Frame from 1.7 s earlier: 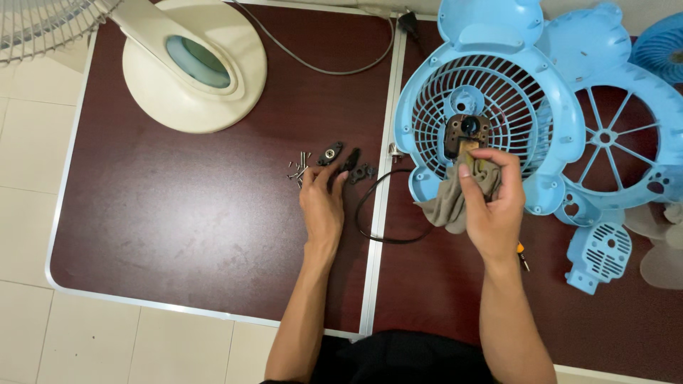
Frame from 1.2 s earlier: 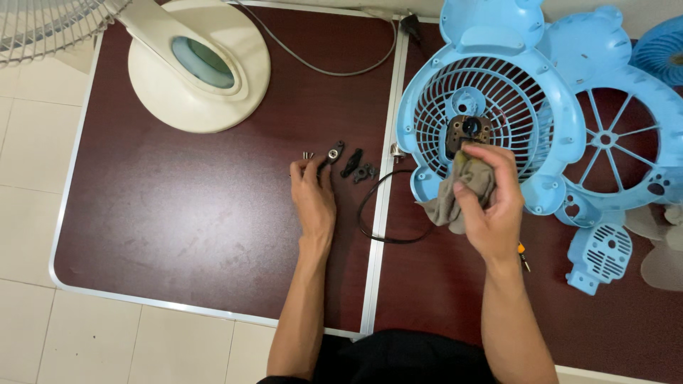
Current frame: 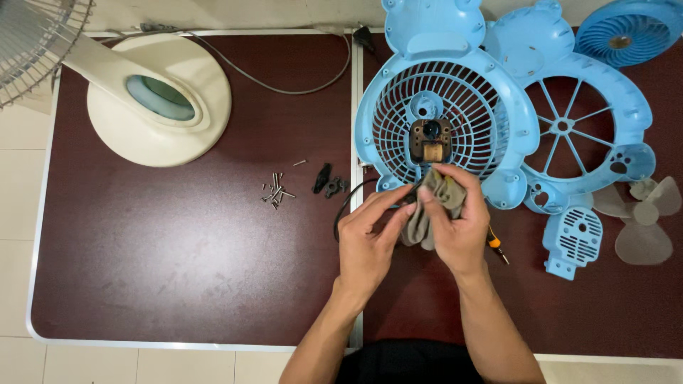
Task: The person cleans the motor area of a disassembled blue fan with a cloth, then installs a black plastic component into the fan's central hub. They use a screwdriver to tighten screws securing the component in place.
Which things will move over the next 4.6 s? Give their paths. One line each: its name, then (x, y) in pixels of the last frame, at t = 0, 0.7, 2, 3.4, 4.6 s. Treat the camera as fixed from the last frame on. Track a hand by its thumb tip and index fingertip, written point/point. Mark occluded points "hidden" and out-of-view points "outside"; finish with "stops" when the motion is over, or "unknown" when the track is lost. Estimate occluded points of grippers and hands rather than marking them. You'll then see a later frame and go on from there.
grey-brown cleaning cloth: (432, 208) (436, 209) (428, 213) (447, 214) (432, 182)
black bracket with metal bearing: (411, 193) (414, 186) (406, 198) (407, 190) (423, 173)
left hand: (411, 208)/(408, 184) (398, 202)/(399, 182) (405, 213)/(400, 194) (396, 192)/(403, 174) (423, 181)/(426, 158)
right hand: (425, 191)/(439, 169) (460, 174)/(458, 165) (413, 198)/(423, 185) (463, 179)/(455, 175) (428, 147)/(424, 126)

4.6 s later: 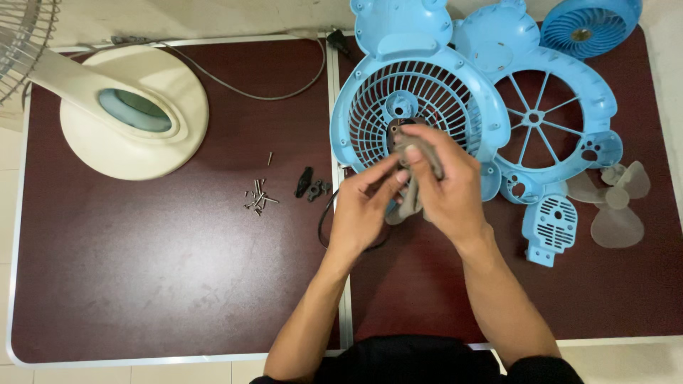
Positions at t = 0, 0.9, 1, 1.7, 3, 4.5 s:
grey-brown cleaning cloth: (411, 179) (406, 175) (414, 170) (422, 176) (405, 194) (417, 197)
left hand: (403, 179)/(406, 156) (390, 179)/(396, 157) (393, 182)/(399, 160) (404, 184)/(407, 160) (387, 180)/(389, 158) (380, 180)/(386, 165)
right hand: (406, 145)/(400, 124) (394, 154)/(399, 135) (403, 144)/(407, 127) (412, 157)/(420, 135) (393, 183)/(402, 159) (409, 172)/(421, 152)

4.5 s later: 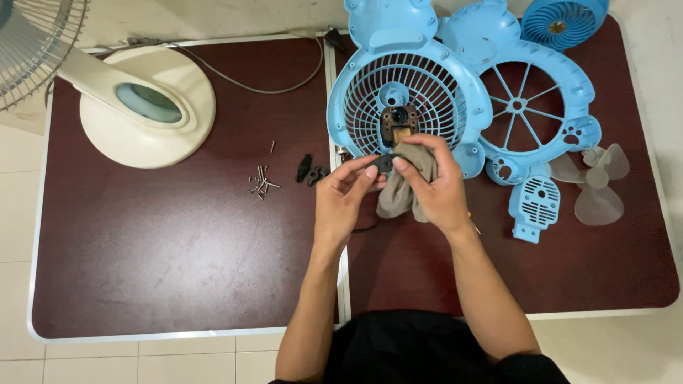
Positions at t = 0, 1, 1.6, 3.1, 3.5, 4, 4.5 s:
grey-brown cleaning cloth: (406, 183) (405, 190) (415, 185) (479, 187) stops
black bracket with metal bearing: (384, 163) (393, 174) (391, 169) (289, 173) (284, 177) hidden hidden
left hand: (372, 170)/(377, 157) (389, 186)/(393, 167) (388, 181)/(387, 157) (286, 179)/(280, 172) (285, 183)/(279, 182) (306, 181)/(301, 171) (322, 183)/(317, 172)
right hand: (398, 162)/(409, 143) (401, 159)/(409, 151) (409, 161)/(421, 149) (360, 187)/(366, 161) (350, 188)/(359, 164) (357, 178)/(363, 164) (362, 174)/(365, 162)

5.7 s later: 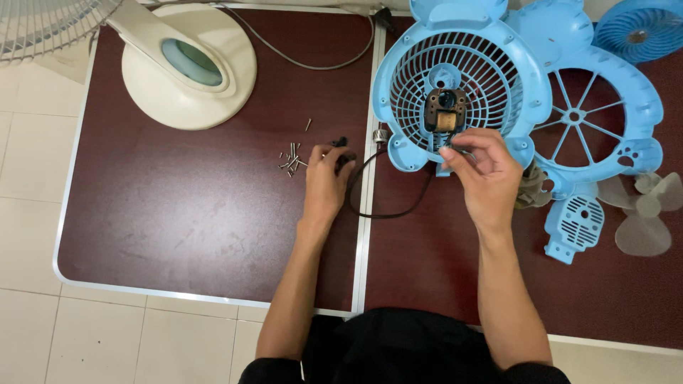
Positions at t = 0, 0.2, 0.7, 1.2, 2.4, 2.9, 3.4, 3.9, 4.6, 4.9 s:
black plastic flanged holder: (343, 161) (347, 159) (370, 143) (424, 115) (433, 118) (433, 141) (430, 144) (419, 140) (415, 127) (425, 134)
small dark plastic cap: (452, 146) (455, 144) (459, 146) (477, 118) (450, 123) (449, 139) (445, 144) (452, 141) (434, 143) (435, 139)
left hand: (351, 163)/(347, 148) (351, 166)/(344, 148) (378, 151)/(370, 133) (430, 131)/(430, 94) (440, 130)/(437, 94) (433, 154)/(432, 121) (430, 157)/(432, 126) (422, 146)/(421, 121) (402, 124)/(415, 129) (415, 133)/(420, 133)
right hand: (445, 151)/(454, 142) (449, 152)/(457, 137) (456, 152)/(458, 138) (477, 126)/(486, 105) (457, 135)/(458, 109) (455, 149)/(457, 124) (446, 155)/(449, 129) (452, 155)/(463, 129) (434, 151)/(437, 135) (432, 148)/(445, 131)

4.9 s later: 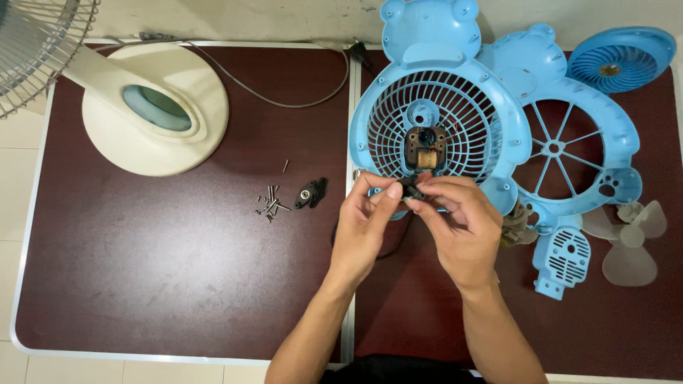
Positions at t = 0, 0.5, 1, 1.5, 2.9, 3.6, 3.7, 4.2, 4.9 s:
small dark plastic cap: (416, 193) (417, 191) (421, 191) (410, 195) (416, 189) (429, 186) (437, 185) (421, 193) (428, 194)
left hand: (395, 187)/(400, 186) (384, 182)/(400, 178) (383, 178)/(395, 169) (379, 180)/(392, 171) (402, 197)/(402, 178) (407, 200)/(398, 170) (407, 199)/(399, 171) (412, 201)/(408, 174) (393, 189)/(404, 176)
right hand: (413, 202)/(425, 187) (420, 201)/(428, 186) (426, 197)/(424, 183) (412, 208)/(416, 189) (416, 194)/(420, 186) (440, 195)/(436, 187) (445, 194)/(446, 184) (428, 203)/(434, 193) (438, 206)/(446, 193)

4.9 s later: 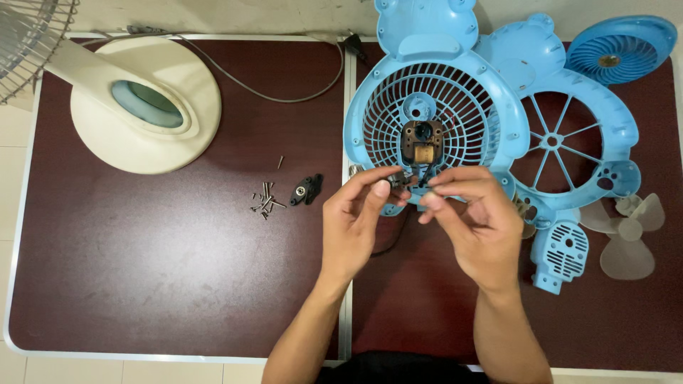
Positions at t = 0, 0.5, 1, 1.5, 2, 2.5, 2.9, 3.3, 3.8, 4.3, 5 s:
black plastic flanged holder: (397, 180) (395, 176) (405, 176) (407, 176) (423, 196) (428, 196) (415, 188) (413, 191) (410, 185) (408, 192) (411, 192)
small dark plastic cap: (423, 189) (412, 190) (408, 185) (410, 184) hidden hidden hidden hidden (416, 192) (414, 202) (445, 201)
left hand: (386, 185)/(398, 170) (380, 175)/(393, 175) (394, 184)/(400, 168) (401, 191)/(398, 161) (419, 209)/(419, 179) (422, 212)/(421, 181) (408, 200)/(411, 173) (398, 188)/(412, 178) (401, 195)/(406, 175) (402, 202)/(403, 178) (409, 209)/(409, 182)
right hand: (433, 201)/(441, 187) (414, 197)/(425, 183) (411, 192)/(418, 179) (416, 190)/(422, 179) (431, 199)/(426, 192) (433, 201)/(434, 194) (421, 203)/(428, 193) (422, 199)/(442, 189) (413, 203)/(422, 187) (414, 215)/(423, 198) (446, 208)/(457, 183)

